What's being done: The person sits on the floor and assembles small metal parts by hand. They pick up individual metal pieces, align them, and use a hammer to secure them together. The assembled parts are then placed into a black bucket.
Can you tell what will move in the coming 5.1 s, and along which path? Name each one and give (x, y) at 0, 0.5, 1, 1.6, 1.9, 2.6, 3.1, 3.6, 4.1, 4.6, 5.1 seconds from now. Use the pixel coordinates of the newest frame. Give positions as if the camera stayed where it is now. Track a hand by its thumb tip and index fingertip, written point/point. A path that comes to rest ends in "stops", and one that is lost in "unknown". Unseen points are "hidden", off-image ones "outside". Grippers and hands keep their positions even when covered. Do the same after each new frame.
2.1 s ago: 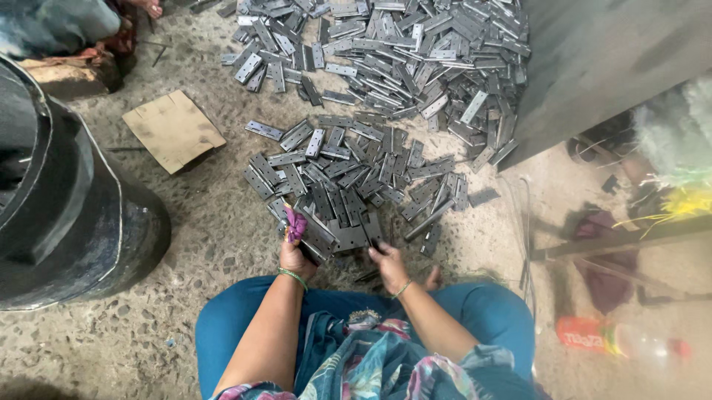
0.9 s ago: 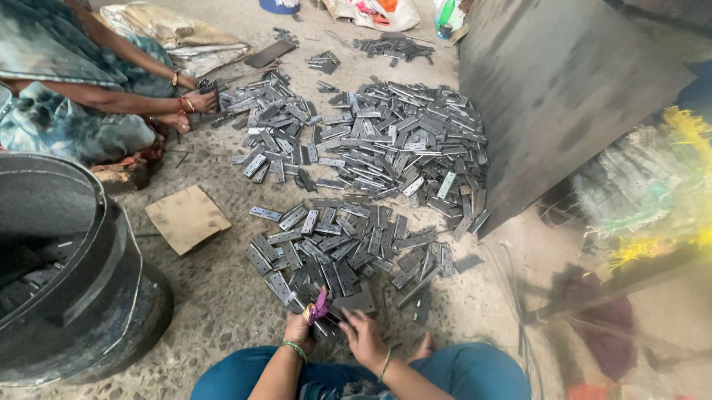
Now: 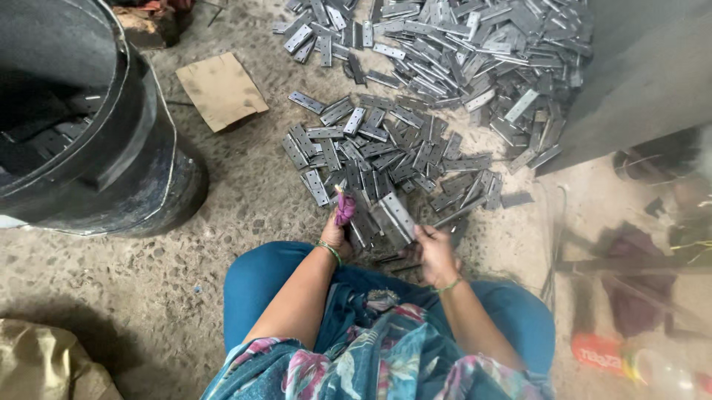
large steel bolt used as a hammer: (458, 214) (458, 214) (458, 214) (458, 214) (465, 213) (391, 209) (392, 211) (391, 208) (412, 203) (388, 215) (416, 199)
bunch of steel hinges: (358, 226) (353, 231) (375, 240) (375, 225) (377, 224) (378, 223) (379, 223) (379, 223) (381, 223) (377, 225) (356, 206)
steel hinge: (395, 220) (368, 228) hidden hidden hidden hidden hidden hidden hidden hidden hidden
left hand: (344, 198)/(352, 195) (352, 220)/(362, 216) (391, 247)/(385, 238) (383, 238)/(379, 212) (382, 237)/(380, 212) (387, 235)/(382, 210) (389, 235)/(383, 209) (389, 235)/(383, 207) (388, 234)/(384, 209) (387, 235)/(384, 208) (373, 210)/(365, 195)
right hand: (415, 225)/(407, 227) (361, 256)/(369, 231) (386, 266)/(387, 251) (414, 218)/(429, 202) (441, 220)/(467, 217) (399, 231)/(396, 238) (396, 232)/(393, 241) (404, 238)/(402, 242) (411, 237)/(407, 239) (400, 240)/(402, 243) (422, 219)/(434, 200)

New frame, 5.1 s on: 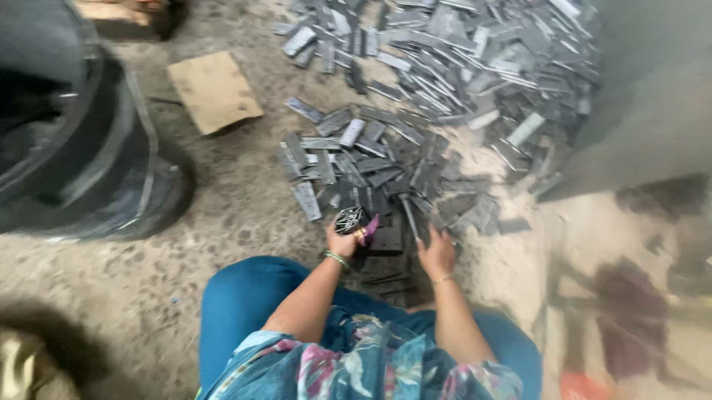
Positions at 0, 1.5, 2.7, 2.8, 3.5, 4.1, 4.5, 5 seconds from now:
large steel bolt used as a hammer: (411, 220) (413, 235) stops
left hand: (366, 226)/(359, 209) (320, 222)/(294, 190) (343, 222)/(325, 199) (344, 230)/(327, 205) (359, 236)/(356, 203) (499, 391)/(513, 316) outside/(542, 325) outside/(477, 309)
right hand: (416, 238)/(430, 219) (445, 224)/(455, 224) (424, 210)/(426, 215) (425, 206)/(426, 211) (377, 207)/(377, 216) (527, 344)/(506, 325) (468, 377)/(475, 340) (414, 273)/(411, 240)

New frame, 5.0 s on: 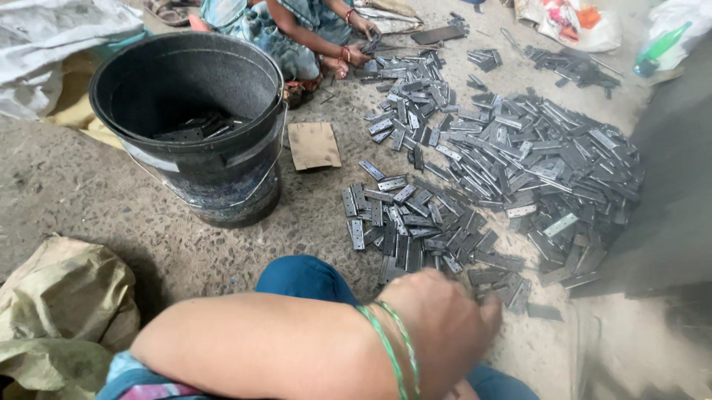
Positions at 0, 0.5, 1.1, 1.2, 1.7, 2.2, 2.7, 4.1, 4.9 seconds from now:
large steel bolt used as a hammer: (442, 282) (442, 282) (442, 282) (442, 282) (442, 282) (442, 282) (442, 282) (417, 291) (411, 291)
steel hinge: hidden (420, 288) (396, 278) (397, 281) (397, 290) (393, 294) (397, 297) (401, 289) (398, 284)
left hand: (452, 374)/(482, 298) (370, 292)/(390, 271) (407, 279)/(406, 271) (404, 279)/(403, 272) (399, 283)/(398, 276) (395, 293)/(394, 285) (387, 292)/(393, 284) (398, 298)/(394, 292) (392, 292)/(388, 282)
right hand: (438, 301)/(440, 278) (414, 278)/(417, 282) (403, 291)/(406, 282) (400, 293)/(402, 283) (405, 292)/(406, 289) (408, 296)/(407, 294) (404, 301)/(399, 301) (421, 330)/(425, 326) (416, 327)/(423, 312)

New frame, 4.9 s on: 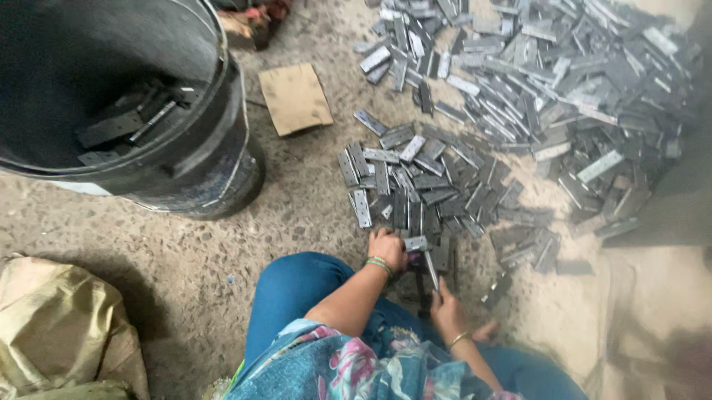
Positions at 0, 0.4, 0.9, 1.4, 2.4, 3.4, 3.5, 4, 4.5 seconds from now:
large steel bolt used as a hammer: (431, 269) (438, 270) (436, 267) (420, 274) (467, 258) (477, 257) (479, 254) (470, 272) (470, 272)
steel hinge: (412, 244) (408, 245) (410, 248) (401, 246) (410, 249) (401, 248) (400, 247) (381, 200) hidden
left hand: (405, 254)/(400, 243) (395, 232)/(386, 227) (395, 246)/(381, 243) (392, 244)/(379, 241) (404, 254)/(406, 243) (402, 254)/(402, 244) (399, 254)/(397, 242) (373, 214)/(368, 206) (211, 120)/(171, 64)
right hand: (434, 288)/(440, 271) (438, 289)/(445, 273) (437, 291)/(444, 272) (425, 294)/(431, 275) (459, 281)/(461, 274) (457, 262)/(464, 269) (459, 261)/(467, 265) (498, 249)/(531, 264) (502, 222)/(498, 230)

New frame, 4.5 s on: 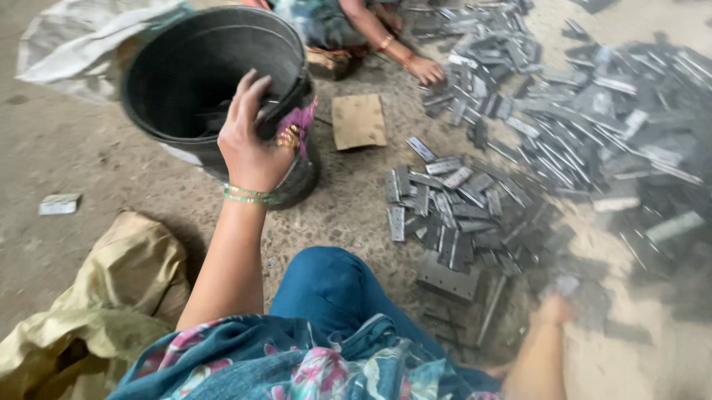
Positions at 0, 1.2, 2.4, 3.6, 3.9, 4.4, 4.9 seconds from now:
bunch of steel hinges: hidden (413, 255) (431, 275) (405, 215) (405, 218) (425, 251) (428, 260)
steel hinge: hidden (472, 290) (446, 291) hidden hidden hidden hidden
steel hinge: hidden hidden hidden (447, 242) (448, 250) (451, 282) (450, 289)
left hand: (285, 119)/(267, 76) (423, 262)/(427, 245) (440, 275)/(442, 265) (398, 211)/(402, 192) (421, 230)/(420, 216) (440, 257)/(434, 238) (446, 270)/(438, 244)
right hand: (552, 272)/(547, 281) (468, 291)/(460, 302) (458, 292)/(446, 289) (442, 251)/(454, 244) (454, 260)/(450, 251) (440, 289)/(441, 278) (442, 291)/(447, 278)

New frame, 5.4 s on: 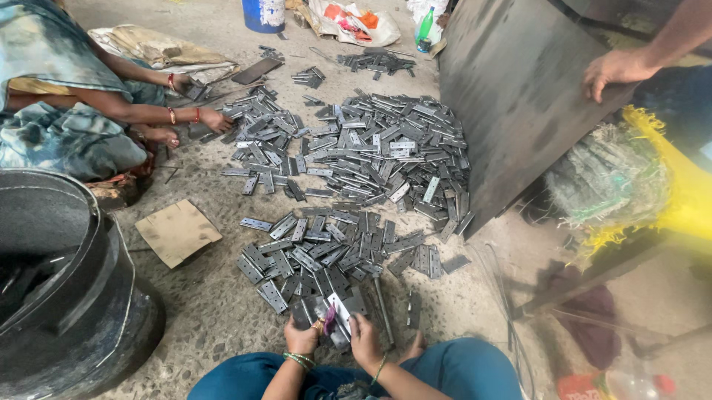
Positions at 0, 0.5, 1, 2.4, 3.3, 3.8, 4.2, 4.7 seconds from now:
bunch of steel hinges: (310, 312) (312, 312) (298, 310) (287, 304) (286, 309) stops
steel hinge: (345, 312) (350, 317) (315, 314) hidden hidden hidden hidden hidden
steel hinge: hidden hidden hidden (355, 314) (358, 311) (346, 324) (363, 322) (371, 315)
left hand: (323, 313)/(311, 297) (327, 313)/(312, 297) (295, 300)/(297, 289) (279, 296)/(276, 290) (282, 298)/(279, 294) (289, 301)/(285, 294) (286, 303)/(281, 296) (285, 306)/(279, 297)
right hand: (348, 316)/(348, 314) (359, 320)/(353, 320) (326, 307)/(326, 297) (355, 311)/(353, 311) (359, 326)/(368, 313) (351, 325)/(355, 318) (359, 311)/(361, 310) (369, 313)/(383, 307)

